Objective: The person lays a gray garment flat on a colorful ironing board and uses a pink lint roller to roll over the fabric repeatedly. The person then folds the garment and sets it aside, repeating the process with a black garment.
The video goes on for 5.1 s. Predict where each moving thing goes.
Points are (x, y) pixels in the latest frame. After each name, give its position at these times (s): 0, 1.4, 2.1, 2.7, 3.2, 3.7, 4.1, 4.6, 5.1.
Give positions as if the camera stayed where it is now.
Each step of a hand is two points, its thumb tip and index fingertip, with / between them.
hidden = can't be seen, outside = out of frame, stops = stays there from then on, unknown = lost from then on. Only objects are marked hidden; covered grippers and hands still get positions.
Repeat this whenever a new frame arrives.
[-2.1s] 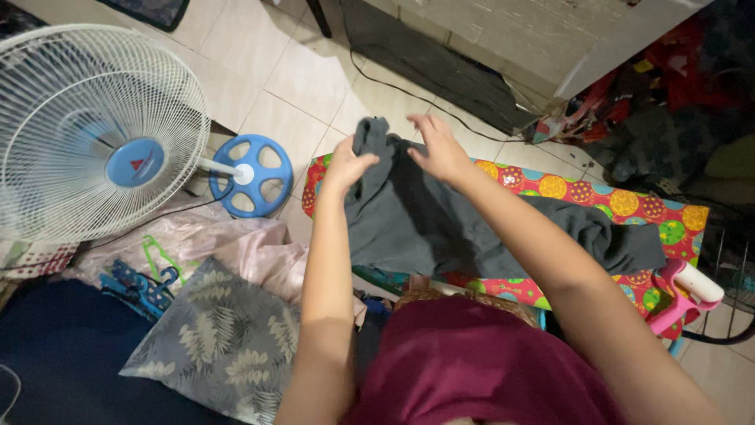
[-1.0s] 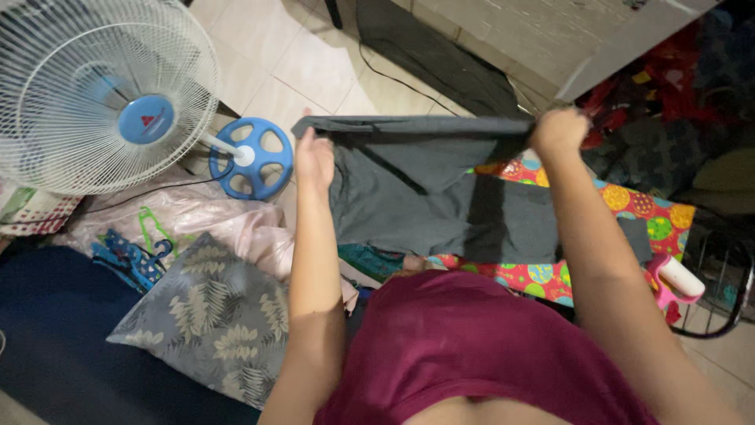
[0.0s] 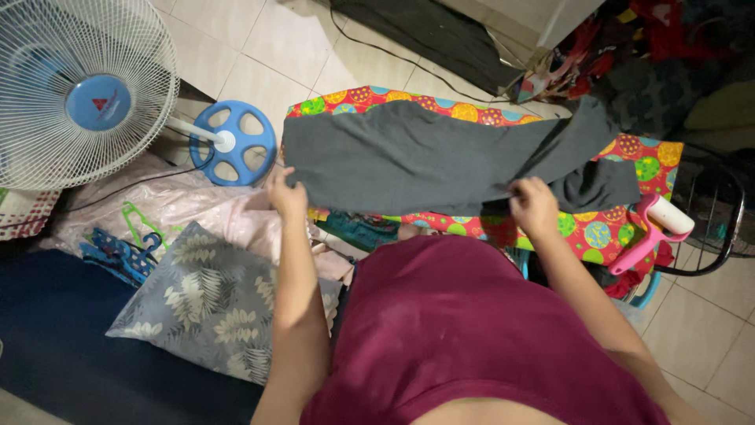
gray pants: (448, 162) (475, 163) (497, 166) (503, 176) (488, 163) (394, 158) (392, 158) (479, 154) (528, 161)
left hand: (297, 182)/(288, 168) (420, 182)/(412, 158) (493, 180)/(490, 157) (635, 143)/(619, 144) (624, 165)/(613, 126) (338, 177)/(344, 165) (319, 179)/(319, 173) (409, 164)/(404, 157) (470, 152)/(466, 125)
right hand: (516, 199)/(515, 189) (632, 177)/(620, 171) (683, 176)/(689, 171) (679, 186)/(693, 168) (582, 208)/(583, 170) (455, 194)/(441, 166) (475, 176)/(491, 160) (558, 184)/(572, 159) (613, 167)/(626, 161)

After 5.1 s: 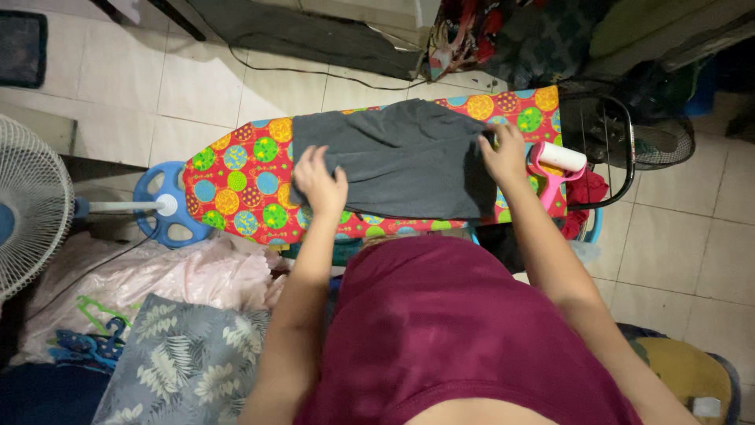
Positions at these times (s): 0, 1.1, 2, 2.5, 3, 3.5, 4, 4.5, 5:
gray pants: (399, 159) (394, 148) (355, 140) (344, 149) (349, 114) (380, 163) (389, 162) (375, 180) (324, 286)
left hand: (337, 170)/(320, 149) (409, 195)/(416, 171) (371, 155)/(377, 151) (302, 165)/(283, 158) (339, 144)/(342, 134) (329, 176)/(328, 180) (327, 182)/(326, 184) (347, 199)/(326, 195) (301, 329)/(316, 320)
right hand: (481, 140)/(490, 130) (429, 181)/(434, 150) (390, 188)/(403, 142) (364, 166)/(383, 143) (390, 173)/(363, 142) (403, 202)/(401, 183) (447, 158)/(453, 164) (405, 198)/(426, 175) (350, 286)/(347, 258)

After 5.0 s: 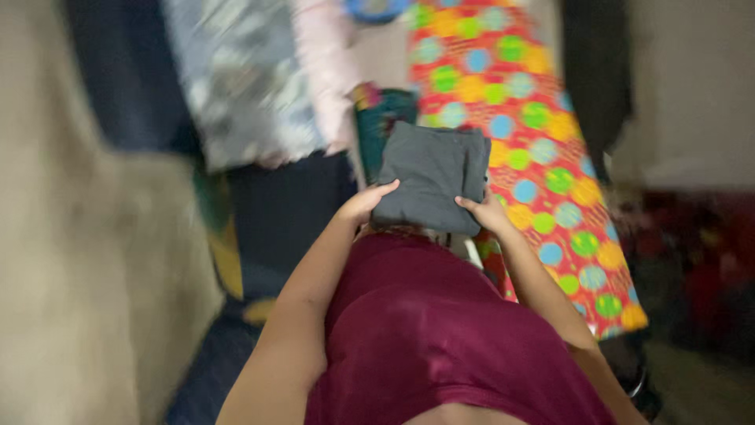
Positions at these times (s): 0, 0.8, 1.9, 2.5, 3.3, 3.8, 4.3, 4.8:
gray pants: (432, 177) (235, 217) hidden hidden hidden hidden hidden hidden
black garment: (626, 321) (626, 321) (626, 321) (576, 355) outside (641, 365) (588, 289) (619, 194)
left hand: (397, 181)/(406, 189) (235, 242)/(225, 239) (410, 254)/(411, 250) (530, 313)/(509, 286) (591, 396)/(590, 397) (562, 257)/(567, 242) (548, 218)/(567, 211) (533, 193)/(534, 183)
right hand: (457, 199)/(472, 181) (263, 197)/(258, 175) (447, 280)/(450, 274) (544, 336)/(561, 333) (576, 367)/(615, 361) (622, 341)/(617, 336) (571, 269)/(598, 269) (553, 218)/(558, 197)

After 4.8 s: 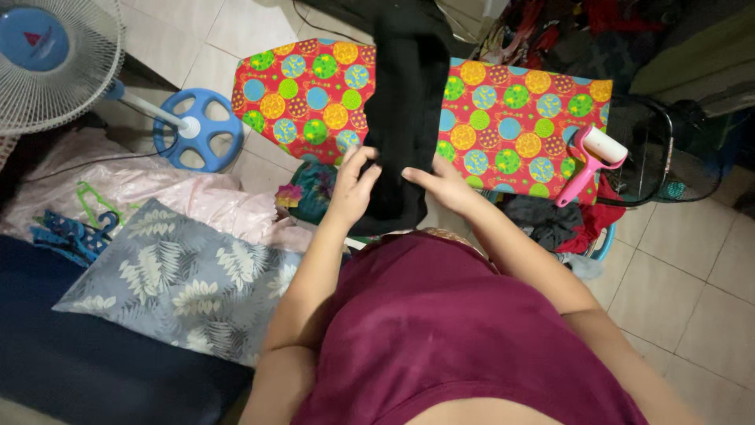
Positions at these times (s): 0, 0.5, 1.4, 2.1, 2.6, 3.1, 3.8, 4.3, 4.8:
black garment: (403, 118) (381, 146) (367, 157) (378, 154) (406, 143) (413, 143) (393, 139) (357, 90) (390, 80)
left hand: (379, 164)/(375, 156) (317, 147)/(314, 132) (300, 104)/(323, 96) (367, 158)/(328, 116) (377, 138)/(364, 149) (344, 125)/(365, 120) (282, 152)/(317, 135) (257, 83)/(278, 68) (310, 69)/(327, 67)
right hand: (411, 171)/(404, 153) (463, 124)/(452, 112) (423, 198)/(417, 182) (398, 153)/(388, 131) (438, 143)/(441, 125) (454, 145)/(475, 124) (467, 115)/(470, 99) (506, 103)/(509, 79) (514, 115)/(515, 102)

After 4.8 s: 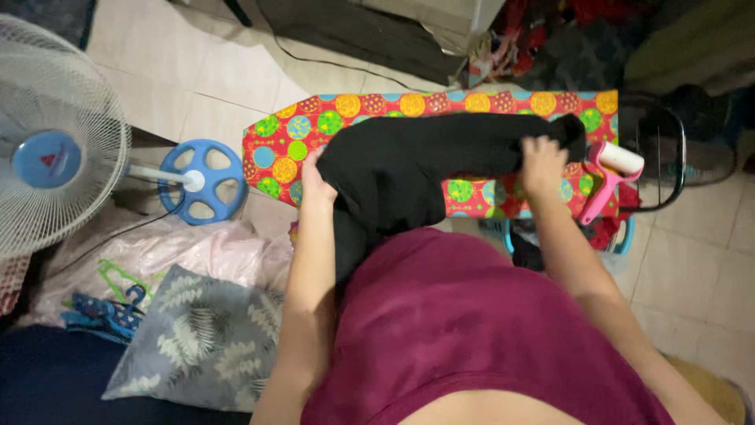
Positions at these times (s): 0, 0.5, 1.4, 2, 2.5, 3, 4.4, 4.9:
black garment: (407, 159) (414, 135) (455, 145) (489, 152) (489, 152) (489, 152) (457, 170) (456, 161)
pink lint roller: (611, 174) (611, 174) (611, 174) (612, 188) (502, 171) (479, 105) (518, 168) (556, 108)
left hand: (316, 147)/(333, 141) (326, 123)/(323, 99) (368, 146)/(353, 131) (476, 188)/(481, 169) (472, 197)/(479, 191) (477, 206)/(484, 198) (477, 199)/(482, 173) (484, 199)/(491, 170)
right hand: (530, 157)/(529, 144) (557, 151)/(569, 124) (504, 184)/(507, 173) (588, 207)/(602, 198) (509, 193)/(508, 196) (485, 122)/(483, 127) (521, 188)/(517, 197) (561, 137)/(551, 147)

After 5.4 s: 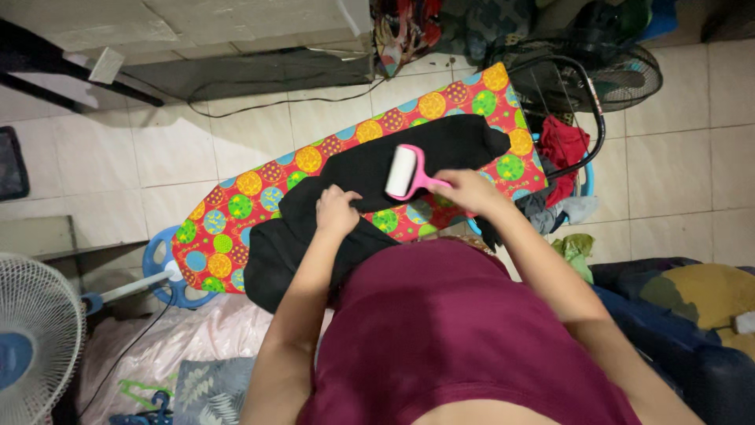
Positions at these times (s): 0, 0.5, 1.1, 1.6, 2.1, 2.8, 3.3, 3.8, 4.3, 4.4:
black garment: (354, 195) (365, 195) (365, 195) (365, 195) (361, 201) (334, 174) (361, 197) (372, 192) (373, 184) (371, 182)
pink lint roller: (413, 175) (472, 153) (413, 149) (518, 128) (450, 156) (378, 233) (375, 113) (449, 175) (534, 42) (513, 40)
left hand: (354, 206)/(358, 198) (367, 192)/(347, 163) (369, 191)/(350, 160) (370, 191)/(350, 161) (353, 200)/(322, 165) (291, 127)/(294, 122) (272, 131)/(246, 129) (323, 219)/(290, 204) (244, 219)/(237, 208) (246, 225)/(238, 218)
right hand: (431, 189)/(436, 190) (488, 155)/(508, 146) (426, 149)/(441, 141) (537, 132)/(556, 128) (464, 183)/(469, 173) (399, 250)/(394, 237) (406, 128)/(417, 116) (445, 209)/(450, 206) (520, 106)/(516, 76) (512, 102)/(511, 73)

